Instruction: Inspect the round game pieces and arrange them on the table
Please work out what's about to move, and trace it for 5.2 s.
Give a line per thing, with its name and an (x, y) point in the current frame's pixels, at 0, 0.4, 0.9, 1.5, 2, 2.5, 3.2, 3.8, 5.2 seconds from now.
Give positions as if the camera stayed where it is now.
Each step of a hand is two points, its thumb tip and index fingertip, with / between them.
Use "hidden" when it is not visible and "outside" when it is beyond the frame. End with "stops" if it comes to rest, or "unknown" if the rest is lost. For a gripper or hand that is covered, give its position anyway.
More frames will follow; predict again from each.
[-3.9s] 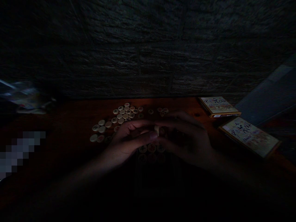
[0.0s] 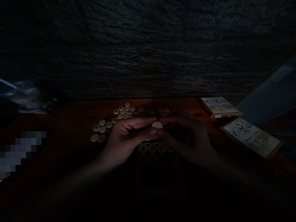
round wooden Chinese chess piece with a black character: (157, 125) (160, 128) (159, 128) (159, 129) (157, 130) (159, 130) (163, 131) (156, 127) (159, 128)
left hand: (157, 129)/(157, 119) (159, 131)/(162, 122) (158, 129)/(160, 119) (163, 139)/(162, 125) (157, 127)/(158, 123) (158, 130)/(160, 124) (161, 142)/(168, 126) (157, 130)/(158, 124) (159, 128)/(161, 123)
right hand: (159, 133)/(159, 122) (159, 134)/(158, 129) (159, 131)/(156, 128) (157, 134)/(157, 130) (156, 136)/(153, 128) (155, 136)/(155, 130) (155, 139)/(158, 131) (156, 133)/(152, 128) (157, 138)/(155, 124)

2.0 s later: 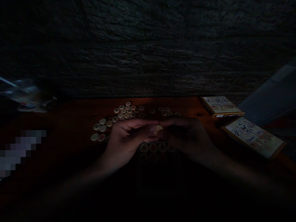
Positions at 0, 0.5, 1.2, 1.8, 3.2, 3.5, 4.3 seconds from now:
round wooden Chinese chess piece with a black character: (158, 129) (161, 129) (164, 130) (157, 127) (160, 128) (160, 128) (167, 120)
left hand: (158, 126)/(160, 123) (159, 129)/(161, 123) (162, 141)/(170, 125) (159, 129)/(159, 123) (160, 127)/(163, 122) (160, 129)/(157, 123) (151, 119)/(155, 123)
right hand: (157, 136)/(154, 127) (157, 136)/(156, 130) (157, 138)/(159, 130) (157, 132)/(153, 128) (158, 137)/(157, 123) (159, 136)/(157, 125) (166, 130)/(164, 119)

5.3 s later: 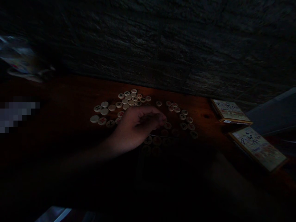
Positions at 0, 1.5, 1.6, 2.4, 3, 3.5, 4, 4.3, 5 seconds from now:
left hand: (163, 117)/(167, 121) (164, 119)/(167, 124) (164, 119)/(168, 123) (148, 107)/(138, 119) (151, 116)/(136, 122) (152, 118)/(138, 125) (149, 116)/(136, 124) stops
right hand: (176, 159)/(163, 154) (177, 157)/(170, 153) (184, 146)/(180, 146) (196, 115)/(195, 126) (195, 118)/(193, 123) (194, 118)/(191, 124) (193, 118)/(191, 127) stops

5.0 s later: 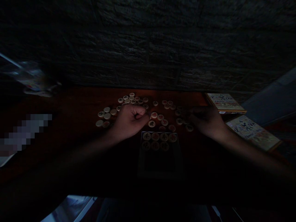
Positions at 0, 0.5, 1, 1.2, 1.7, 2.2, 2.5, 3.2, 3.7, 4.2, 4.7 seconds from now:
left hand: (146, 115)/(134, 123) (144, 107)/(131, 117) (142, 106)/(130, 115) (144, 107)/(131, 116) (144, 107)/(131, 117) (144, 107)/(131, 117) (145, 108)/(132, 117) stops

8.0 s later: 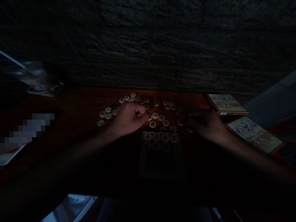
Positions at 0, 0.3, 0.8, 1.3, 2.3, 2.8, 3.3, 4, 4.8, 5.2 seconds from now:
left hand: (147, 112)/(136, 121) (148, 112)/(135, 121) (147, 113)/(135, 121) (147, 112)/(135, 120) (149, 111)/(136, 121) (150, 111)/(137, 120) (150, 111)/(137, 120) (148, 110)/(137, 120) (139, 98)/(129, 109) (144, 105)/(133, 114)
right hand: (184, 119)/(183, 126) (184, 119)/(183, 126) (184, 119)/(182, 125) (185, 120)/(183, 126) (185, 119)/(182, 124) (182, 119)/(180, 123) (182, 121)/(179, 123) (181, 121)/(179, 124) (191, 111)/(186, 109) (192, 111)/(186, 109)

